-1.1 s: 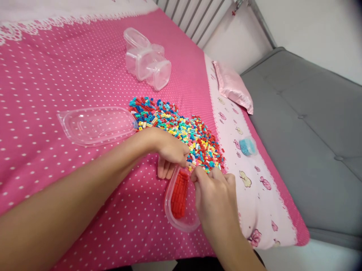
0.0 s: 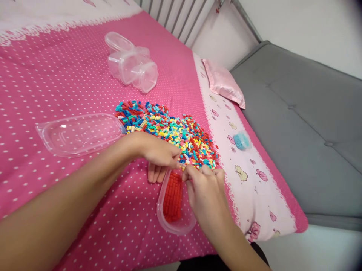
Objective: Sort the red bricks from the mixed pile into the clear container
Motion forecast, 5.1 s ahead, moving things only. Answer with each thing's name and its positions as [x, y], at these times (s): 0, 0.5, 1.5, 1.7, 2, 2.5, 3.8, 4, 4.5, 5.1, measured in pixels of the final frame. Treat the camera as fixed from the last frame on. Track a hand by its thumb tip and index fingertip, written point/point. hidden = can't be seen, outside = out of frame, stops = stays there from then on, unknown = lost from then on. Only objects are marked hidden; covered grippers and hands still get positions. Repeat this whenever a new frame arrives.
left hand: [180, 169]/[176, 179] [180, 168]/[176, 177] [176, 170]/[177, 179] [177, 171]/[177, 181] [175, 170]/[177, 179] [175, 169]/[177, 178] [176, 172]/[174, 176] [178, 172]/[174, 177] [182, 173]/[172, 170] [190, 169]/[174, 171]
right hand: [192, 178]/[181, 181] [194, 175]/[182, 178] [181, 171]/[178, 176] [181, 172]/[178, 176] [180, 174]/[177, 177] [182, 172]/[179, 176] [189, 177]/[181, 180] [189, 177]/[182, 181] [218, 159]/[211, 156] [208, 166]/[206, 162]

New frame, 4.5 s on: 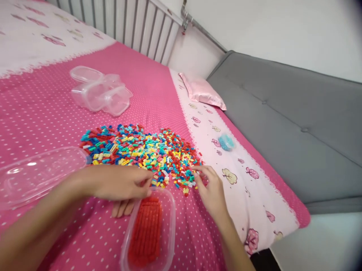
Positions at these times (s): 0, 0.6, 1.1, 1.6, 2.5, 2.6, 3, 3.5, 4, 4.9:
clear container with red bricks: [149, 232] [154, 229] [153, 233] [152, 234] [151, 244] [149, 244] [141, 254] [143, 251] [143, 249] [144, 247]
small red brick: hidden hidden hidden hidden [168, 210] [157, 210] hidden hidden hidden hidden
left hand: [154, 198]/[143, 197] [163, 191]/[146, 197] [158, 199]/[145, 200] [154, 201]/[143, 201] [145, 204]/[139, 209] [143, 205]/[132, 218] [147, 210]/[117, 234] [154, 209]/[117, 231] [156, 208]/[117, 231] [155, 205]/[118, 228]
right hand: [198, 172]/[192, 169] [191, 179]/[189, 176] [193, 177]/[190, 179] [194, 176]/[189, 176] [176, 208]/[168, 198] [167, 208]/[160, 209] [155, 204]/[155, 208] [164, 201]/[161, 208] [165, 201]/[161, 210] [167, 205]/[162, 215]

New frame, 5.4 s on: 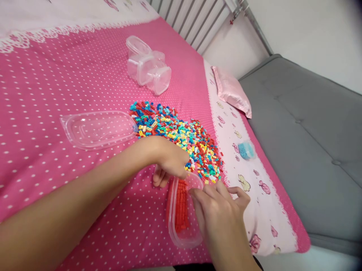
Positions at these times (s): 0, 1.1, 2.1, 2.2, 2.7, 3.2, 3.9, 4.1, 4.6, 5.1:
clear container with red bricks: [186, 211] [186, 210] [186, 210] [186, 210] [186, 210] [185, 211] [185, 212] [185, 211] [186, 202] [186, 202]
left hand: [181, 177]/[168, 188] [180, 177]/[168, 188] [181, 178]/[168, 187] [180, 177]/[168, 188] [183, 180]/[168, 187] [181, 179]/[167, 189] [180, 179]/[167, 191] [182, 179]/[166, 189] [194, 153]/[179, 158] [197, 142]/[189, 147]
right hand: [202, 189]/[192, 198] [199, 194]/[191, 200] [199, 195]/[191, 201] [196, 193]/[190, 198] [193, 193]/[190, 202] [198, 196]/[191, 208] [189, 212]/[191, 228] [197, 211]/[193, 226] [223, 169]/[216, 166] [214, 175]/[208, 168]

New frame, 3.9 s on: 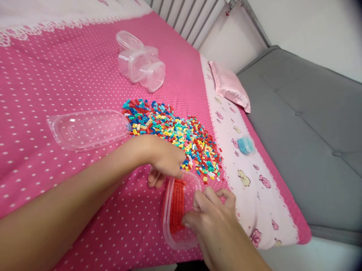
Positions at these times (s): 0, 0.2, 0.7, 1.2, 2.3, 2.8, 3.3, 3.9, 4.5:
clear container with red bricks: [182, 211] [182, 210] [182, 201] [182, 201] [182, 201] [186, 203] [187, 208] stops
small red brick: hidden hidden hidden hidden hidden [212, 161] [184, 181] hidden hidden
left hand: [176, 178]/[161, 191] [178, 178]/[161, 189] [190, 151]/[175, 157] [193, 139]/[185, 144] [207, 155]/[201, 159] [187, 171]/[194, 178] [174, 180]/[182, 177] [176, 183]/[181, 182] [176, 183]/[182, 186]
right hand: [187, 211]/[189, 227] [194, 210]/[190, 225] [220, 166]/[214, 162] [212, 172]/[206, 165] [209, 162]/[203, 158] [215, 166]/[210, 158] [192, 181]/[184, 188] [195, 184]/[181, 194] [202, 188]/[185, 192]

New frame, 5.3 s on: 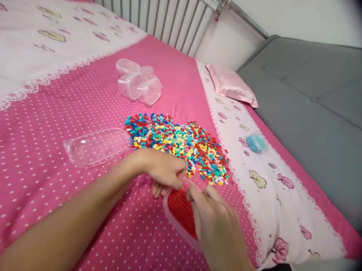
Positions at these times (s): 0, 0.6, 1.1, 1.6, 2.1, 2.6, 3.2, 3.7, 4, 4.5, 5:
clear container with red bricks: [186, 213] [195, 210] [197, 194] [197, 194] [197, 194] [197, 194] [185, 210] [181, 214] [178, 215] stops
left hand: [173, 189]/[181, 192] [190, 175]/[174, 179] [184, 157]/[185, 160] [186, 139]/[188, 142] [183, 138]/[185, 141] [193, 174]/[188, 172] [180, 185]/[175, 187] [169, 215]/[166, 192] [168, 219]/[166, 194] stops
right hand: [202, 196]/[188, 199] [204, 191]/[198, 193] [224, 169]/[216, 171] [219, 158]/[212, 150] [200, 148]/[194, 147] [207, 145]/[199, 141] [189, 190]/[180, 185] [180, 189]/[175, 199] [180, 187]/[174, 205] [183, 187]/[178, 198] [185, 193]/[177, 202]

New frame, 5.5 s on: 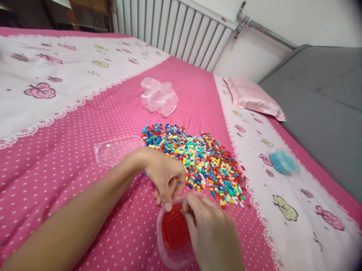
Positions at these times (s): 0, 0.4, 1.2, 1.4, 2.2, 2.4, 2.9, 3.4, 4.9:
small red brick: hidden hidden hidden hidden hidden hidden hidden [217, 186] [193, 207]
left hand: [171, 230]/[170, 203] [172, 223]/[171, 202] [185, 153]/[185, 156] [189, 154]/[185, 157] [184, 167]/[182, 169] [182, 167]/[182, 171] [184, 162]/[185, 163] [215, 187]/[215, 191] [177, 209]/[181, 200]
right hand: [196, 210]/[185, 216] [228, 205]/[230, 213] [235, 194]/[225, 190] [233, 194]/[223, 189] [227, 196]/[219, 187] [227, 196]/[219, 184] [231, 192]/[223, 184] [223, 193]/[219, 190] [203, 203]/[194, 212]

